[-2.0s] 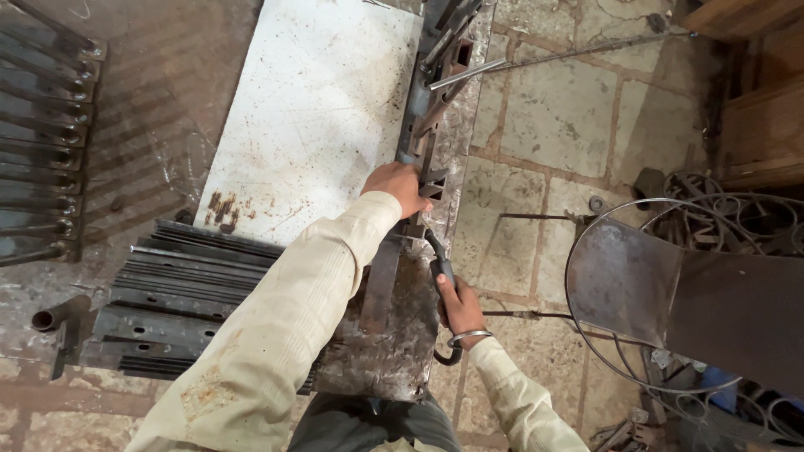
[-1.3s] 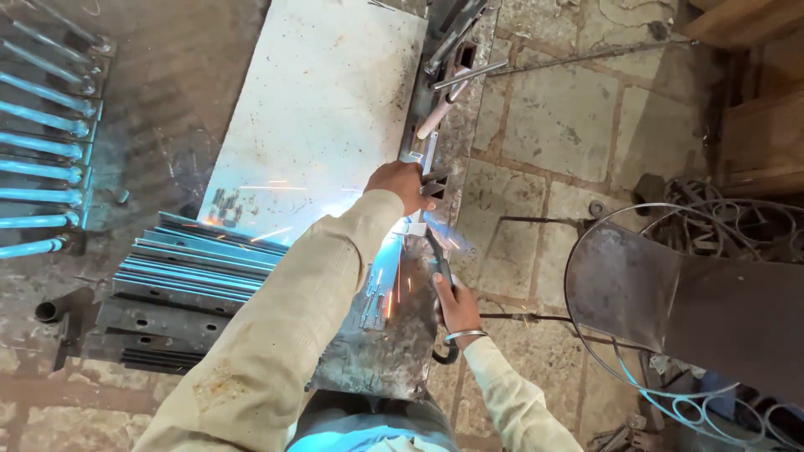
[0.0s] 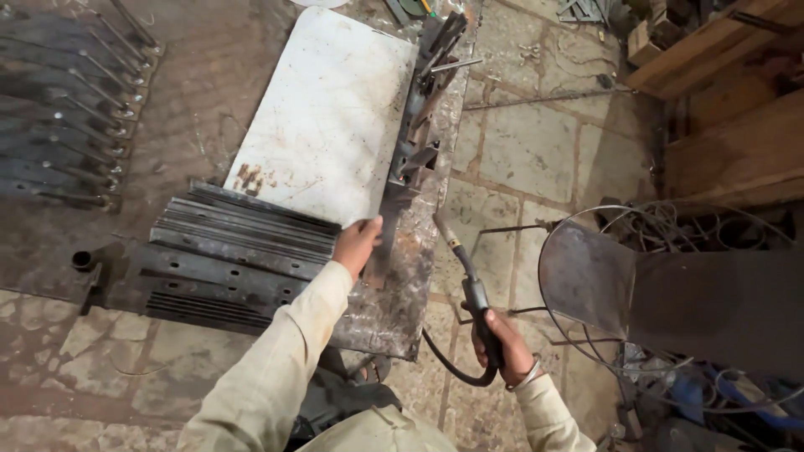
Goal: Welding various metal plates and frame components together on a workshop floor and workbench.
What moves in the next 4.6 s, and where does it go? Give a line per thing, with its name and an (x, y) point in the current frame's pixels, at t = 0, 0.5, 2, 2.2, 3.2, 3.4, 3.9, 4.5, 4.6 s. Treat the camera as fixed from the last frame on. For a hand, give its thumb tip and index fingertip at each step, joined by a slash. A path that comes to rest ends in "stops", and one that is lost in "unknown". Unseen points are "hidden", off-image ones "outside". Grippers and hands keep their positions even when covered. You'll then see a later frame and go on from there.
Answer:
black MIG welding torch: (476, 301) (382, 235) (334, 199) (333, 202) (331, 203) (335, 206) (337, 206) (348, 210) (349, 211)
left hand: (376, 219)/(380, 224) (344, 211)/(367, 233) (341, 186)/(331, 218) (342, 190)/(334, 220) (338, 193)/(326, 222) (342, 194)/(333, 224) (345, 197)/(346, 221) (356, 202)/(358, 232) (355, 205)/(362, 227)
right hand: (495, 310)/(473, 314) (383, 248)/(387, 244) (316, 207)/(338, 216) (317, 208)/(339, 218) (313, 212)/(338, 221) (317, 213)/(339, 220) (322, 213)/(338, 217) (338, 222)/(348, 223) (339, 223)/(349, 223)

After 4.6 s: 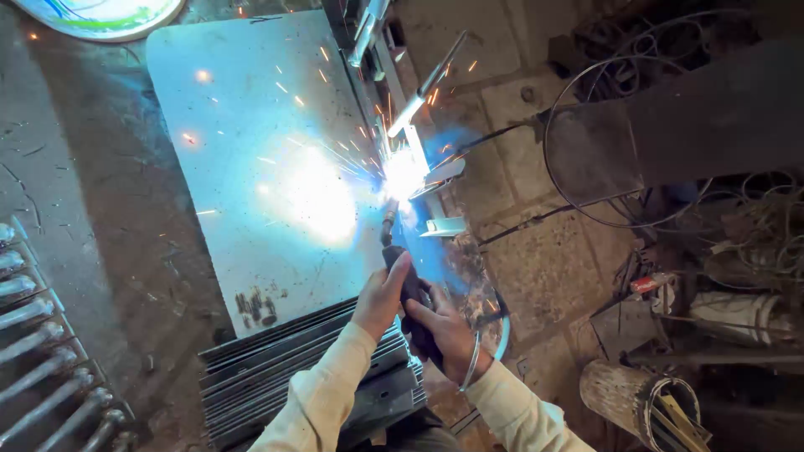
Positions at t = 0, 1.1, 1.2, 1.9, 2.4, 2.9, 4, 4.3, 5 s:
black MIG welding torch: (400, 270) (420, 272) (422, 271) (429, 269) (431, 268) (432, 268) (436, 267) stops
left hand: (404, 262)/(415, 271) (422, 260)/(426, 278) (427, 263)/(426, 274) (434, 258)/(438, 279) (438, 256)/(440, 280) (439, 258)/(442, 281) (443, 258)/(444, 277) stops
right hand: (410, 301)/(408, 282) (439, 300)/(428, 279) (443, 300)/(431, 283) (452, 296)/(439, 274) (458, 294)/(442, 275) (459, 294)/(443, 273) (462, 293)/(447, 273) stops

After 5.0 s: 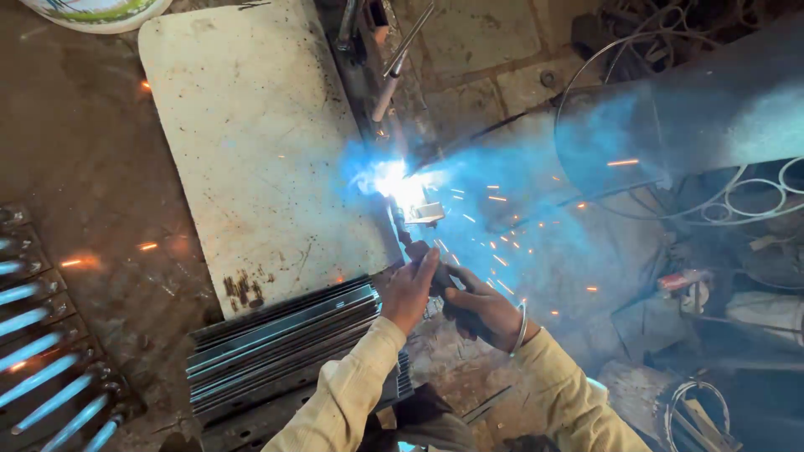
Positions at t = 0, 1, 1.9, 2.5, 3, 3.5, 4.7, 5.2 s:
black MIG welding torch: (426, 262) (514, 259) (469, 226) (466, 228) (465, 226) (465, 225) (562, 218) (659, 227)
left hand: (433, 252)/(434, 271) (484, 261)/(459, 270) (471, 227)/(436, 248) (469, 230)/(445, 237) (467, 229)/(443, 251) (467, 228)/(441, 255) unknown
right hand: (450, 291)/(440, 267) (522, 273)/(507, 261) (476, 228)/(473, 242) (474, 231)/(460, 233) (473, 230)/(472, 244) (472, 230)/(467, 240) (568, 221)/(555, 231) (674, 232)/(650, 248)

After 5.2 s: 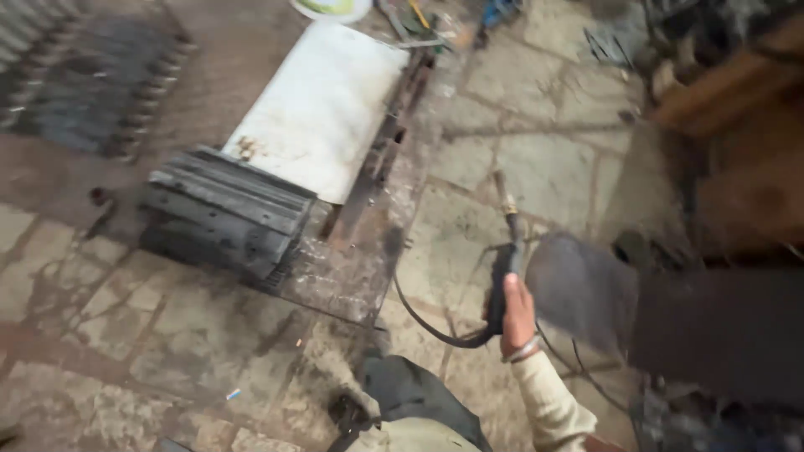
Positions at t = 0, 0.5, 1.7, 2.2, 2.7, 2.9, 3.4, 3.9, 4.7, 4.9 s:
black MIG welding torch: (505, 266) (609, 181) outside outside (369, 52) (338, 27) (368, 57) (371, 69) stops
right hand: (512, 274)/(494, 285) (639, 180)/(589, 183) outside outside (374, 42)/(365, 40) (347, 18)/(347, 16) (378, 48)/(358, 46) (381, 61)/(360, 56) (383, 66)/(359, 64) (384, 65)/(358, 66)

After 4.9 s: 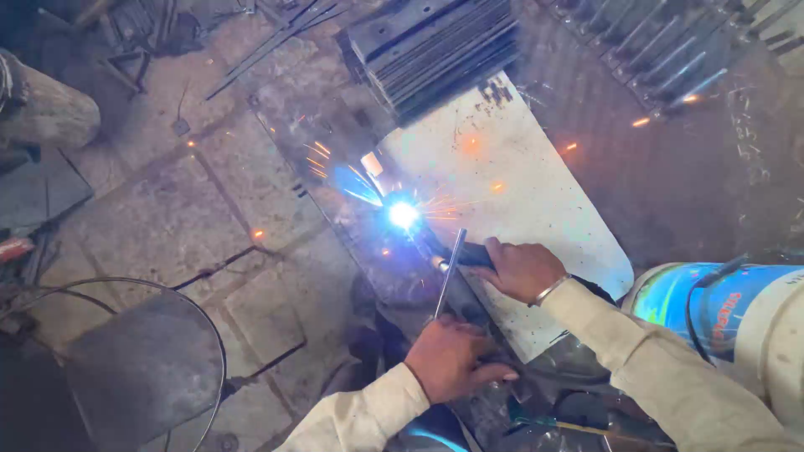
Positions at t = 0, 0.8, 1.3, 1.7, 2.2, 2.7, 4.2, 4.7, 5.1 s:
black MIG welding torch: (474, 255) (476, 256) (477, 254) (477, 253) (477, 251) (478, 248) outside outside outside
left hand: (512, 383)/(487, 363) (513, 382)/(488, 366) (513, 381)/(491, 366) (512, 381)/(484, 368) (510, 381)/(481, 367) (507, 377)/(489, 366) (289, 313)/(299, 290) (308, 274)/(306, 258) (328, 268)/(331, 245)
right hand: (473, 273)/(498, 249) (476, 272)/(502, 252) (478, 270)/(503, 252) (477, 270)/(503, 250) (478, 269)/(502, 250) (478, 264)/(502, 249) outside outside outside

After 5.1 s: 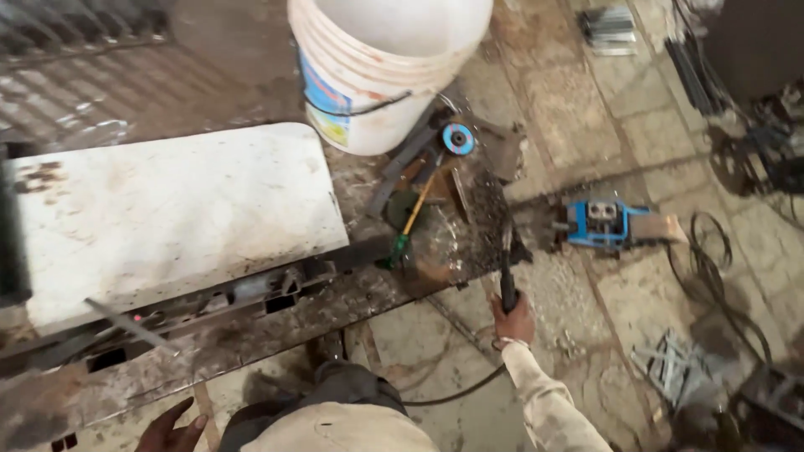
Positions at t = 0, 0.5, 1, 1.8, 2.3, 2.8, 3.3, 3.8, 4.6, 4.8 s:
black MIG welding torch: (507, 284) (489, 345) (478, 348) (465, 299) hidden hidden hidden hidden hidden hidden
clamp screw with steel T-handle: (132, 326) (132, 326) (132, 326) (132, 326) (132, 326) hidden hidden hidden (156, 309) (161, 312)
left hand: (203, 416)/(186, 403) (177, 357)/(165, 351) (153, 385)/(138, 381) (182, 409)/(176, 388) (20, 418)/outside (86, 352)/(59, 351) (99, 354)/(83, 345) (79, 369)/(75, 357) (76, 364)/(65, 354) (75, 364)/(61, 353)
right hand: (493, 294)/(515, 288) (479, 355)/(491, 364) (466, 355)/(475, 363) (456, 301)/(467, 300) (190, 343)/(198, 287) (139, 306)/(112, 278) (93, 318)/(136, 308) (77, 384)/(109, 341) (285, 235)/(290, 215) (289, 248)/(302, 233)

